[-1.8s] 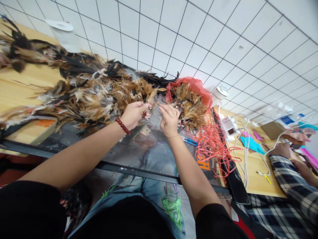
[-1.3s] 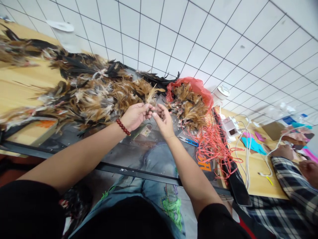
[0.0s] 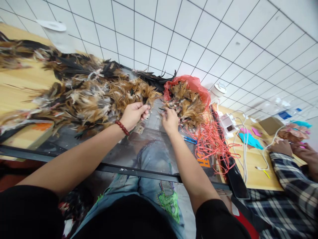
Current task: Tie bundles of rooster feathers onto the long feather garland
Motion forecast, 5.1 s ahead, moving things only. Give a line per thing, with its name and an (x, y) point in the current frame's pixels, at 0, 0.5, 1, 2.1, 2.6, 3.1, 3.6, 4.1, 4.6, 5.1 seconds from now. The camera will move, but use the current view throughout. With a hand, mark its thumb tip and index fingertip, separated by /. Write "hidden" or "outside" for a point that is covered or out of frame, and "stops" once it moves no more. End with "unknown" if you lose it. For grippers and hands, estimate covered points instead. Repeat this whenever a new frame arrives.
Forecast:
small brown feather bundle: (151, 100) (149, 101) (154, 106) (155, 107) (158, 109) (162, 115) (164, 113) (158, 111) (147, 109) (148, 112)
left hand: (150, 107)/(150, 109) (151, 108)/(151, 112) (156, 114)/(154, 117) (151, 115)/(151, 119) (154, 116)/(151, 119) (159, 125)/(154, 125) (157, 111)/(156, 116) (153, 107)/(153, 107) (153, 107)/(151, 112) (154, 111)/(152, 113)
right hand: (164, 114)/(163, 111) (162, 108)/(161, 111) (154, 110)/(153, 113) (153, 118)/(154, 119) (157, 114)/(156, 114) (154, 122)/(154, 121) (155, 108)/(157, 109) (150, 110)/(152, 109) (155, 114)/(153, 104) (154, 117)/(150, 104)

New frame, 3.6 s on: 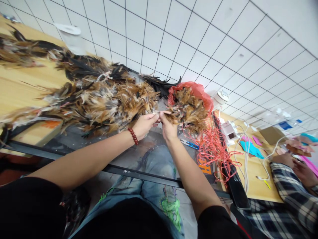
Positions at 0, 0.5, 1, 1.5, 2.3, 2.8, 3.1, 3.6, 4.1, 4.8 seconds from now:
small brown feather bundle: (169, 118) (163, 116) (153, 113) (153, 116) (149, 124) (149, 126) (150, 125) (156, 120) stops
left hand: (163, 115)/(161, 120) (159, 111)/(159, 111) (159, 111)/(156, 116) (160, 115)/(157, 117) (161, 120)/(155, 121) (160, 120)/(159, 120) (161, 120)/(158, 121) (162, 119)/(160, 121) (160, 118)/(159, 118) (161, 119)/(160, 118)
right hand: (161, 112)/(162, 113) (156, 114)/(157, 113) (160, 118)/(158, 108) (159, 120)/(155, 108) (160, 116)/(154, 109) (160, 117)/(158, 118) (162, 115)/(159, 115) (162, 115)/(160, 112) (161, 114)/(158, 114) (160, 115)/(159, 115)

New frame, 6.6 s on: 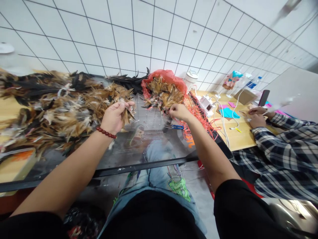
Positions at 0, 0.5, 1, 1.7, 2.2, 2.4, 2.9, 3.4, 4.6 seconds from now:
small brown feather bundle: (126, 113) (135, 127) (136, 128) (136, 121) (135, 127) (136, 130) (138, 129) (136, 127) (137, 112)
left hand: (127, 102)/(127, 107) (143, 115)/(142, 121) (145, 122)/(143, 126) (143, 115)/(140, 120) (146, 122)/(143, 125) (147, 125)/(144, 127) (144, 122)/(139, 127) (143, 117)/(142, 121) (138, 117)/(139, 117)
right hand: (170, 112)/(171, 113) (152, 116)/(150, 117) (143, 116)/(140, 120) (140, 115)/(139, 113) (145, 114)/(145, 116) (141, 118)/(141, 121) (145, 119)/(142, 120) (145, 118)/(142, 121) (141, 120)/(139, 123)

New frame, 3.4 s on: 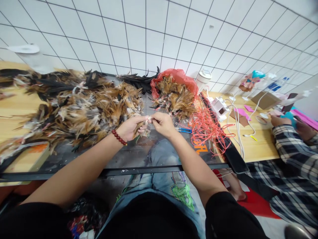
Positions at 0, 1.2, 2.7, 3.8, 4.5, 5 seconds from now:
small brown feather bundle: (143, 127) (144, 112) (146, 126) (146, 121) (148, 124) (148, 117)
left hand: (150, 118)/(149, 122) (146, 118)/(146, 118) (152, 124)/(149, 125) (150, 123)/(147, 121) (147, 120)/(149, 121) (144, 121)/(143, 122)

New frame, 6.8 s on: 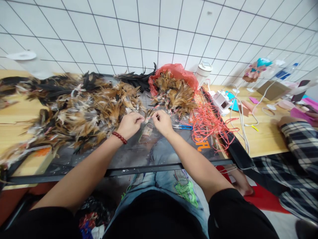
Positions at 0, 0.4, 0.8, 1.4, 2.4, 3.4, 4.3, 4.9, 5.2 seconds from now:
small brown feather bundle: (148, 116) (148, 119) (148, 119) (147, 119) (146, 120) (146, 115) (146, 116) (147, 111) (147, 107)
left hand: (142, 120)/(143, 122) (147, 118)/(145, 122) (150, 118)/(146, 122) (149, 124)/(148, 124) (149, 122)/(144, 121) (144, 121)/(145, 118) (146, 119)/(146, 119) (149, 118)/(145, 116) (149, 120)/(143, 115)
right hand: (154, 116)/(154, 119) (152, 119)/(151, 121) (152, 119)/(151, 121) (148, 121)/(149, 123) (149, 119)/(147, 121) (149, 121)/(143, 116) (149, 118)/(148, 120) stops

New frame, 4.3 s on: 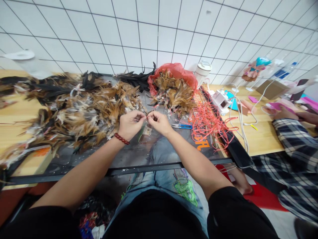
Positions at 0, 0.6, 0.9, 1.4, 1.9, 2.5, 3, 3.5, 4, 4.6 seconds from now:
small brown feather bundle: (146, 115) (147, 110) (146, 107) (147, 109) (149, 111) (154, 107) (157, 100) hidden hidden hidden
left hand: (146, 119)/(145, 118) (149, 117)/(145, 115) (149, 120)/(142, 114) (148, 120)/(143, 119) (147, 120)/(145, 124) (149, 119)/(146, 114) (152, 124)/(153, 125) (144, 114)/(144, 115) (143, 114)/(142, 118) (130, 105)/(131, 110)
right hand: (148, 118)/(148, 119) (150, 115)/(148, 117) (151, 118)/(149, 118) (147, 117)/(148, 118) (146, 116)/(147, 117) (153, 113)/(153, 114) (163, 98)/(159, 97) (147, 114)/(146, 114) (137, 106)/(141, 103) (144, 113)/(145, 111)

